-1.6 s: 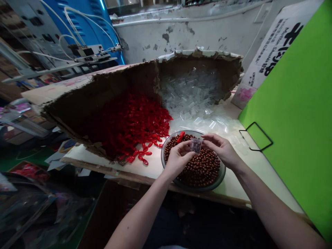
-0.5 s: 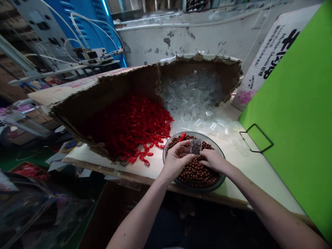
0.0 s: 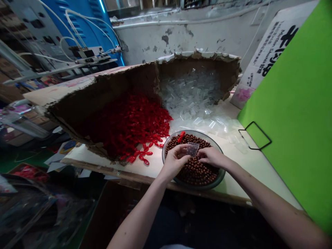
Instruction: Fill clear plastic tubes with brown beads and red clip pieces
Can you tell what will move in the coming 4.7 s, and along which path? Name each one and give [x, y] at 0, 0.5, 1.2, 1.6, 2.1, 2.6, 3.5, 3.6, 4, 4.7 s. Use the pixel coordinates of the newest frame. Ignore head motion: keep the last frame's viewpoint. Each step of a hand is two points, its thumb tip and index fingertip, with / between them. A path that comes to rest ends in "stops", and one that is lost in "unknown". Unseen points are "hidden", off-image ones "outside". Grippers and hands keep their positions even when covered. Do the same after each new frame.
clear plastic tube: [192, 149] [191, 151] [187, 152] [177, 153] [179, 153] [189, 154] [191, 156] [192, 156] [194, 157] [195, 163]
red plastic clip cap: [181, 137] [181, 137] [181, 137] [180, 139] [185, 139] [193, 146] [194, 149] [195, 149] [198, 151] [201, 158]
left hand: [194, 157]/[193, 147] [190, 155]/[190, 150] [186, 154]/[186, 152] [176, 154]/[176, 151] [177, 153]/[177, 150] [189, 154]/[190, 151] [194, 158]/[196, 153] [195, 158]/[197, 153] [195, 156]/[196, 153] [198, 160]/[196, 160]
right hand: [200, 161]/[199, 160] [200, 155]/[200, 156] [192, 137]/[189, 136] [183, 140]/[181, 136] [189, 142]/[187, 140] [193, 152]/[191, 147] [198, 153]/[193, 151] [198, 153]/[193, 152] [198, 147]/[194, 150] [203, 135]/[195, 141]

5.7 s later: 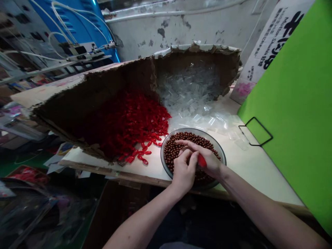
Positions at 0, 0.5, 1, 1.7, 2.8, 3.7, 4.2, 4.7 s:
clear plastic tube: [197, 163] [194, 163] [197, 168] [182, 158] [186, 166] hidden hidden hidden
red plastic clip cap: [202, 161] [200, 161] [202, 166] [187, 155] [192, 164] hidden hidden hidden
left hand: [196, 152]/[198, 160] [194, 151]/[196, 160] [195, 155]/[194, 169] [178, 146]/[179, 157] [184, 154]/[182, 165] [139, 149]/[138, 147] [147, 129]/[143, 122] [148, 127]/[148, 123]
right hand: [191, 143]/[178, 143] [196, 139]/[180, 143] [206, 132]/[191, 135] [188, 153]/[186, 153] [191, 134]/[179, 138] unknown

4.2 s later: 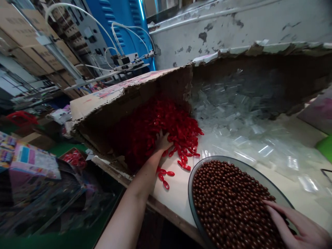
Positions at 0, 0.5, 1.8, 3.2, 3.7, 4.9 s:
handful of red clip caps: [163, 136] [167, 136] [241, 204] [248, 201] stops
clear plastic tube: hidden hidden hidden [284, 241] hidden [265, 218]
left hand: [173, 143]/[170, 134] [174, 141]/[175, 136] [261, 196]/[265, 193] [269, 242]/[277, 233] [237, 225]/[243, 219] [262, 237]/[263, 207]

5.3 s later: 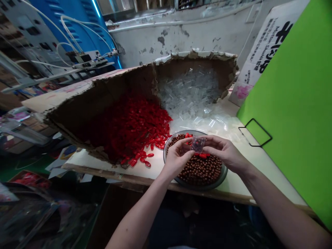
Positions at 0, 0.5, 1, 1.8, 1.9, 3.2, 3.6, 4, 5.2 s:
clear plastic tube: [198, 144] [198, 145] [198, 146] [182, 148] [182, 149] [189, 148] [191, 152] [195, 155] [205, 180]
red plastic clip cap: hidden hidden hidden hidden hidden [201, 155] [206, 146] [200, 149] [214, 177]
left hand: [197, 152]/[194, 139] [198, 154]/[194, 140] [199, 155]/[196, 142] [186, 151]/[184, 147] [186, 152]/[185, 148] [191, 151]/[191, 146] [194, 154]/[195, 150] [199, 157]/[199, 153] [214, 169]/[213, 179]
right hand: [204, 149]/[198, 138] [203, 152]/[198, 139] [204, 151]/[198, 140] [205, 155]/[203, 151] [206, 154]/[203, 150] [201, 155]/[194, 149] [206, 147]/[203, 143] [203, 152]/[196, 144] [205, 149]/[189, 148]

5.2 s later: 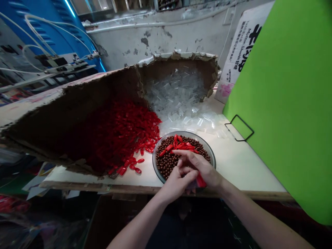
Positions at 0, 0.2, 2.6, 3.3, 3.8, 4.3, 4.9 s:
red plastic clip cap: [200, 181] [200, 188] hidden hidden hidden hidden hidden
clear plastic tube: hidden hidden [215, 133] [191, 163] [184, 163] [184, 158] [184, 158]
left hand: [199, 172]/[200, 182] [198, 173]/[198, 189] [173, 162]/[175, 157] [171, 161]/[174, 157] [171, 162]/[175, 158] [169, 161]/[173, 155] [187, 165]/[185, 155]
right hand: [189, 153]/[174, 152] [192, 157]/[173, 155] [216, 137]/[214, 135] [194, 163]/[191, 164] [187, 164]/[181, 165] [184, 164]/[183, 159] [186, 163]/[185, 156]

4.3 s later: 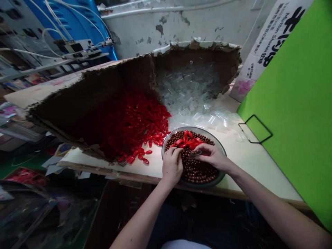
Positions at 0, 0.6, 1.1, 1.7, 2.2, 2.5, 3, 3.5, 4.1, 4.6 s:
clear plastic tube: [196, 154] [196, 153] [197, 156] [191, 155] [194, 159] [192, 158] [194, 158] [192, 152] [189, 150] [182, 145]
left hand: [179, 154]/[184, 149] [198, 161]/[197, 150] [202, 168]/[201, 153] [193, 161]/[194, 152] [196, 167]/[198, 160] [192, 165]/[195, 157] [193, 167]/[196, 155] [195, 164]/[196, 149] [192, 157]/[190, 148] [182, 147]/[181, 144]
right hand: [196, 159]/[194, 154] [199, 159]/[197, 152] [203, 160]/[199, 153] [203, 159]/[200, 154] [199, 164]/[198, 158] [203, 163]/[204, 158] [203, 161]/[202, 157] [205, 156]/[202, 153] [211, 148]/[208, 149] [198, 150]/[198, 147]

